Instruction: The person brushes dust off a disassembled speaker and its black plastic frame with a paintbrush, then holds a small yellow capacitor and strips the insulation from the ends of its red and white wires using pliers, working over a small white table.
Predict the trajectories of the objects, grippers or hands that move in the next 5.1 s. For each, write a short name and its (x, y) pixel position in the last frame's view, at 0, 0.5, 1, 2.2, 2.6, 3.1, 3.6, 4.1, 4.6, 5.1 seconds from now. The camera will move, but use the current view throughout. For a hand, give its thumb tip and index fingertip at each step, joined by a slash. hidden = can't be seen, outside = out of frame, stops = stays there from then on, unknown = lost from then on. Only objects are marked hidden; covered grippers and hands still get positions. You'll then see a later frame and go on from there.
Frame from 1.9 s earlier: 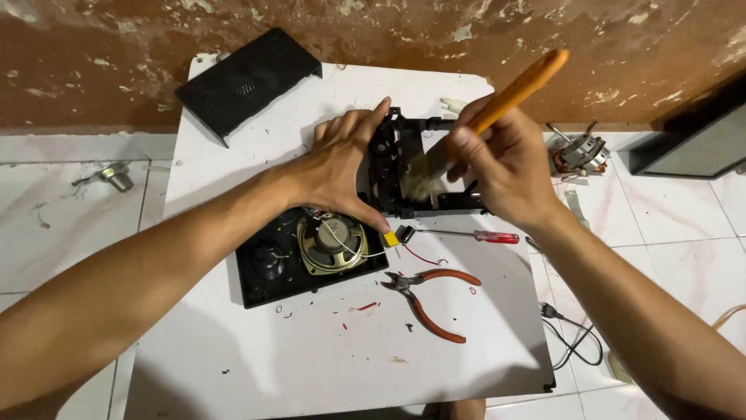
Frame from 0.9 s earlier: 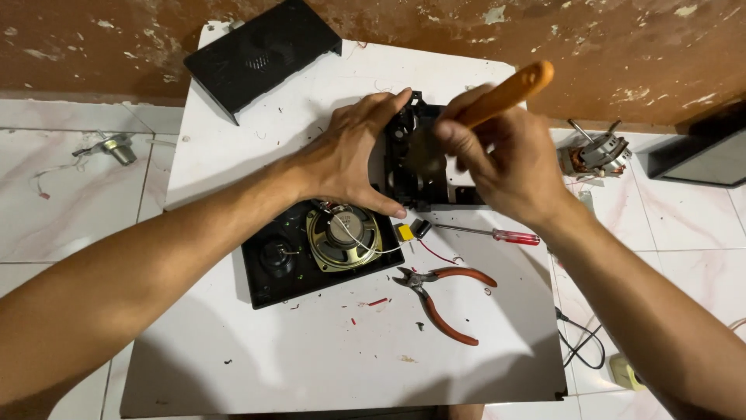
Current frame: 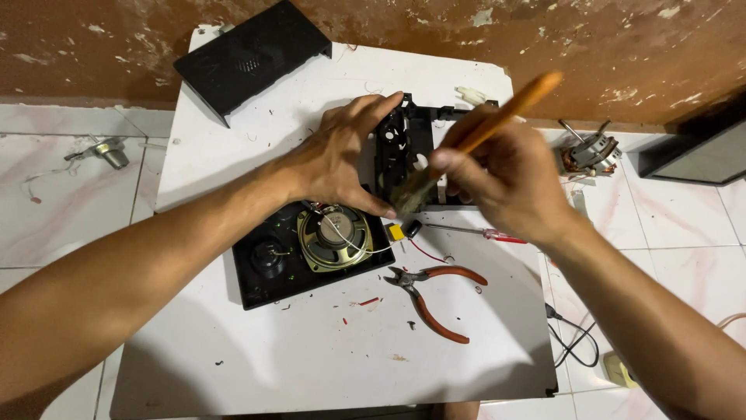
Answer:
orange-handled paintbrush: (472, 142) (481, 126) (510, 135) (529, 169) (502, 183) (502, 165) (502, 151) (472, 126) (486, 129) (474, 148)
right hand: (439, 162)/(446, 155) (457, 131)/(477, 152) (477, 149)/(490, 153) (489, 158)/(509, 170) (473, 179)/(489, 191) (476, 164)/(505, 183) (474, 158)/(493, 172) (441, 138)/(439, 137) (458, 138)/(471, 163) (453, 158)/(449, 166)

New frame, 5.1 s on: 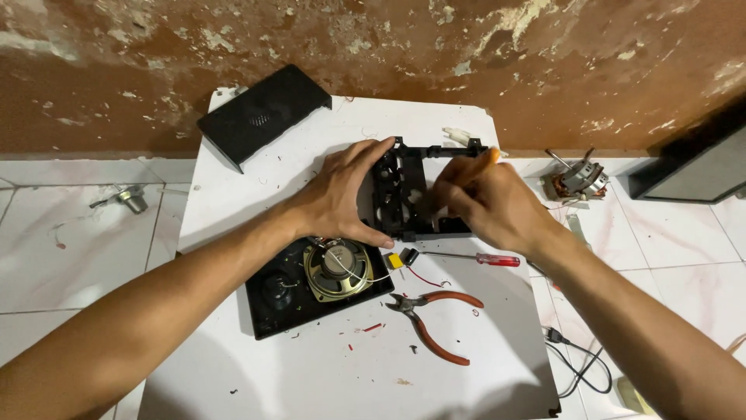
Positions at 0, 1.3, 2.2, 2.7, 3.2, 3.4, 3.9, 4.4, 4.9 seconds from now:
orange-handled paintbrush: (459, 183) (451, 177) (454, 175) (458, 171) (427, 173) (434, 161) (431, 187) (431, 198) (418, 234)
right hand: (441, 193)/(438, 200) (430, 186)/(451, 209) (432, 177)/(433, 165) (439, 183)/(435, 183) (409, 182)/(416, 193) (412, 174)/(413, 183) (412, 193)/(401, 193) (409, 210)/(400, 207) (394, 253)/(402, 267)

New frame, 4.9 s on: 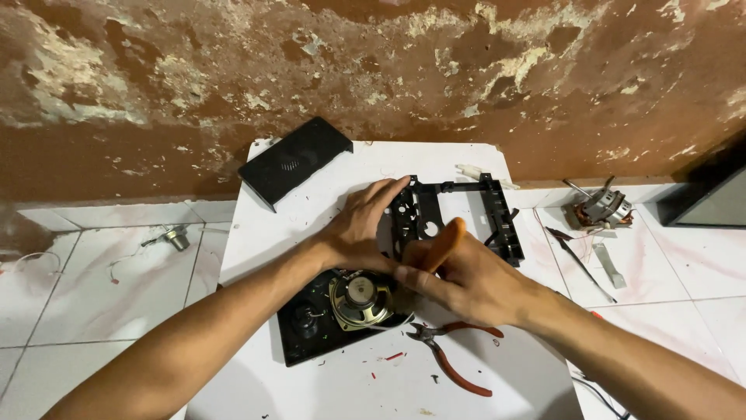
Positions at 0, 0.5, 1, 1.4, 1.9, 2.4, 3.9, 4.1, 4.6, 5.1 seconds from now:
orange-handled paintbrush: (430, 264) (420, 286) (429, 261) (429, 285) (408, 290) (418, 298) (397, 316) (404, 288) (406, 311) (401, 291)
right hand: (409, 282)/(417, 295) (389, 304)/(392, 314) (409, 274)/(416, 289) (395, 302)/(414, 314) (381, 319)/(389, 327) (391, 310)/(390, 313) (362, 344)/(356, 337) (383, 290)/(380, 273) (373, 341)/(381, 349) (403, 319)/(425, 322)

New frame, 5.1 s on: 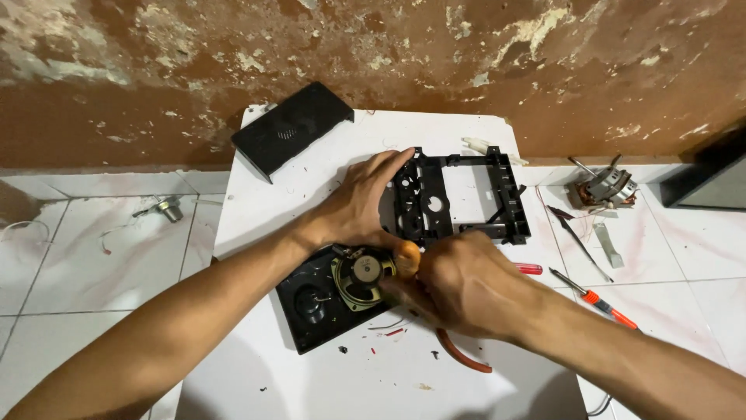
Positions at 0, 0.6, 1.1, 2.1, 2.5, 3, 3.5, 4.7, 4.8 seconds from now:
orange-handled paintbrush: (404, 268) (396, 304) (385, 313) (432, 256) (420, 265) (396, 250) (389, 270) (448, 247) (460, 253)
left hand: (416, 258)/(412, 143) (408, 255)/(411, 147) (406, 257)/(410, 148) (408, 249)/(414, 151) (412, 250)/(413, 151) (411, 253)/(411, 143) (396, 221)/(419, 135) (407, 243)/(395, 144) (391, 225)/(391, 156)
right hand: (406, 297)/(428, 300) (374, 334)/(364, 328) (367, 327)/(373, 316) (397, 268)/(391, 272) (387, 282)/(385, 270) (376, 270)/(390, 266) (360, 275)/(380, 274) (421, 269)/(426, 289) (447, 278)/(456, 297)

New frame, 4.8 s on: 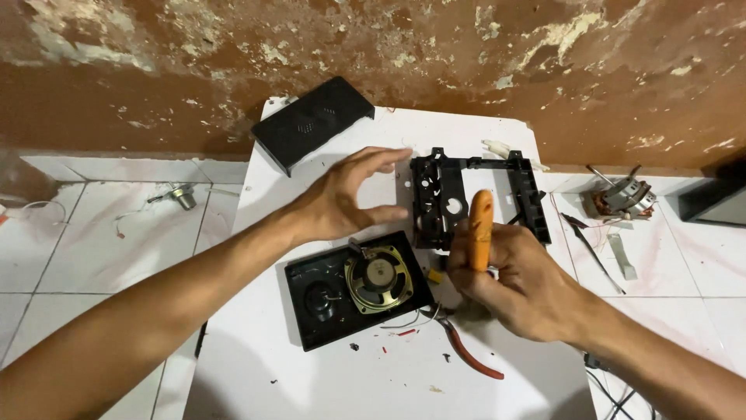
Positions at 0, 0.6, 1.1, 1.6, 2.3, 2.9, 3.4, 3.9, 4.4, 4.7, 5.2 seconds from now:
orange-handled paintbrush: (479, 254) (492, 245) (496, 244) (499, 250) (494, 251) (494, 253) (493, 253) (495, 257) stops
black speaker panel with driver: (358, 289) (365, 289) (364, 296) (367, 295) (368, 292) stops
left hand: (408, 222)/(409, 153) (361, 267)/(374, 258) (366, 264)/(361, 264) (376, 265)/(374, 265) (379, 269)/(354, 273) (376, 284)/(373, 274) (375, 286)/(370, 276) (379, 283)/(372, 275) (382, 286)/(372, 273) (382, 289)/(375, 271) (382, 283)/(372, 271)
right hand: (464, 279)/(473, 299) (472, 258)/(479, 286) (477, 261)/(484, 290) (478, 265)/(483, 295) (474, 269)/(490, 301) (474, 270)/(490, 303) (476, 271)/(489, 304) (477, 276)/(492, 308) (478, 276)/(496, 309) stops

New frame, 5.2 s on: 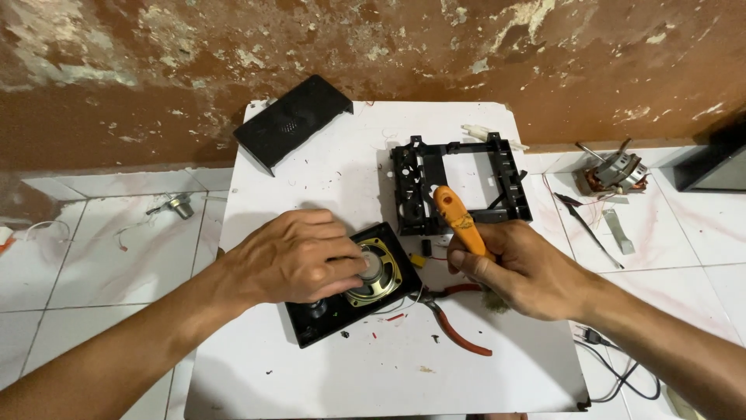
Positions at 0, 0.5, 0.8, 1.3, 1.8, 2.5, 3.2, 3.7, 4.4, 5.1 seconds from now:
orange-handled paintbrush: (473, 244) (472, 244) (472, 244) (473, 243) (473, 245) (471, 246) (466, 246) (467, 246) (470, 248) (456, 217)
left hand: (365, 274)/(355, 264) (364, 275)/(352, 263) (365, 274)/(362, 263) (362, 272)/(358, 266) (360, 271)/(358, 262) (359, 270)/(356, 263) (363, 274)/(362, 268) (365, 277)/(378, 268) (364, 273)/(361, 268) (364, 275)/(351, 272)
right hand: (456, 266)/(477, 296) (455, 266)/(477, 296) (454, 266)/(476, 296) (454, 266)/(476, 297) (454, 266)/(478, 300) (452, 266)/(472, 300) (449, 266)/(469, 301) (450, 267)/(474, 301) (453, 270)/(473, 302) (412, 232)/(405, 242)

